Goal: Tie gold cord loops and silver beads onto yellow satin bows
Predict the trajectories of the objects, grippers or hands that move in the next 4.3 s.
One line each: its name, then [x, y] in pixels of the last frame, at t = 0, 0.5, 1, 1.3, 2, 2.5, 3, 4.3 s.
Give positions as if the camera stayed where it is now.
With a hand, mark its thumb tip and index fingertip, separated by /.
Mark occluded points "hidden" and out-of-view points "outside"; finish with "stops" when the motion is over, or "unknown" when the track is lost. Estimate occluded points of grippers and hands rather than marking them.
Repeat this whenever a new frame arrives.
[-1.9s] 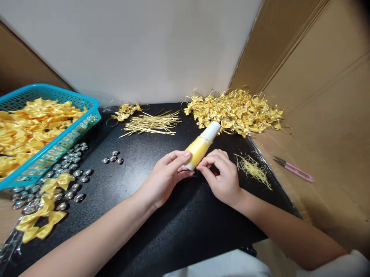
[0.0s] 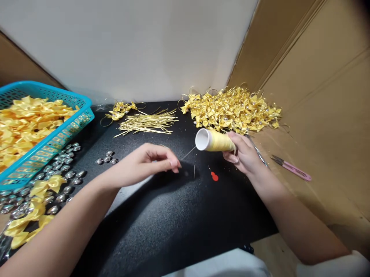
yellow thread spool: [217, 142] [220, 149] [224, 163] [221, 156] [252, 183] [223, 178] [223, 154] [217, 152]
length of yellow thread: [188, 154] [164, 150] [182, 174] [198, 169] [187, 164] [200, 174] [201, 186] [209, 174]
left hand: [178, 161]/[177, 169] [134, 146]/[123, 152] [166, 184]/[169, 163] [195, 167]/[186, 179] [142, 157]/[126, 167] [197, 178]/[201, 162] [189, 200]/[171, 204] [200, 190]/[181, 199]
right hand: [227, 133]/[225, 144] [222, 141]/[227, 148] [225, 152]/[228, 156] [222, 146]/[227, 152] [244, 161]/[237, 166] [220, 167]/[224, 167] [225, 144]/[228, 150] [221, 144]/[224, 148]

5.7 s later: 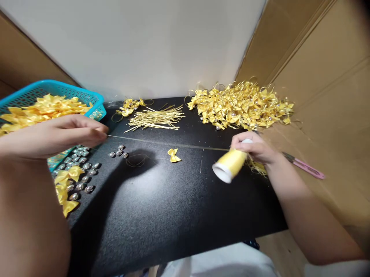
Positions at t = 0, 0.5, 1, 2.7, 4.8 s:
yellow thread spool: [232, 162] [279, 138] [241, 177] [275, 143] [253, 122]
length of yellow thread: [165, 144] [175, 132] [187, 166] [184, 153] hidden
right hand: [234, 148]/[235, 152] [272, 122]/[263, 134] [242, 161]/[236, 162] [266, 126]/[256, 140] [261, 116]/[261, 129]

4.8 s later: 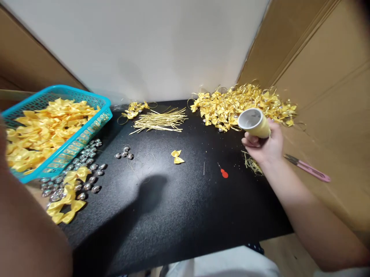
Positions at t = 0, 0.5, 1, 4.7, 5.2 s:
yellow thread spool: [256, 124] [269, 116] [245, 136] [230, 150] [230, 151]
length of yellow thread: hidden hidden [199, 154] [141, 125] [140, 166]
right hand: [264, 118]/[263, 130] [276, 115]/[273, 125] [253, 124]/[255, 133] [235, 137]/[238, 143] [236, 138]/[239, 143]

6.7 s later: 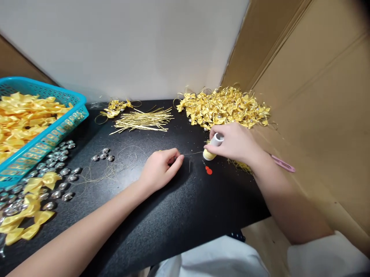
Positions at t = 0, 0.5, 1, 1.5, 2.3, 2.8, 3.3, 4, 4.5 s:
yellow thread spool: [213, 146] [213, 147] [213, 147] [213, 147] [213, 147] [281, 119] [293, 130] stops
pink thread snips: [280, 162] [277, 161] [280, 162] [220, 185] [256, 158] [326, 104] [313, 132] [295, 169] [295, 169]
length of yellow thread: [119, 165] [119, 166] [112, 169] [112, 170] [112, 169] [113, 167] [115, 167] [110, 172] [105, 180]
left hand: [183, 158]/[176, 167] [179, 160]/[175, 168] [178, 160]/[175, 169] [178, 162]/[174, 171] [178, 162]/[174, 172] [178, 162]/[174, 172] [178, 162]/[174, 171] [188, 160]/[177, 172] [178, 205]/[165, 224]
right hand: [207, 146]/[213, 142] [269, 161]/[278, 157] [277, 161]/[280, 164] [219, 173]/[213, 188] [233, 156]/[240, 159] [276, 112]/[301, 116] unknown

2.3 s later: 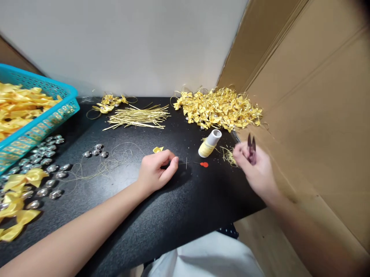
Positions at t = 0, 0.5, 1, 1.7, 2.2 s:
yellow thread spool: [209, 144] [272, 119] [283, 128] stops
pink thread snips: [252, 152] [311, 105] [300, 130] [285, 163] [285, 163]
length of yellow thread: [107, 164] [109, 162] [111, 162] [107, 166] [102, 173]
left hand: [176, 158]/[171, 168] [176, 158]/[171, 168] [176, 158]/[171, 167] [186, 155]/[175, 167] [176, 199]/[164, 217]
right hand: [229, 152]/[235, 156] [268, 113]/[290, 117] unknown

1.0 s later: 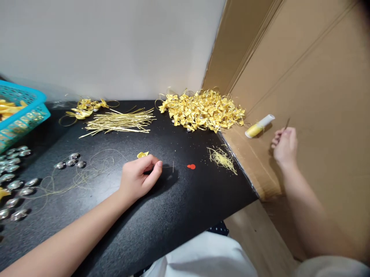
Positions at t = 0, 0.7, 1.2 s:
pink thread snips: [271, 130] [261, 161] [261, 161]
length of yellow thread: [86, 173] [79, 179] [72, 187]
left hand: [160, 163]/[156, 173] [169, 160]/[158, 173] [158, 206]/[146, 227]

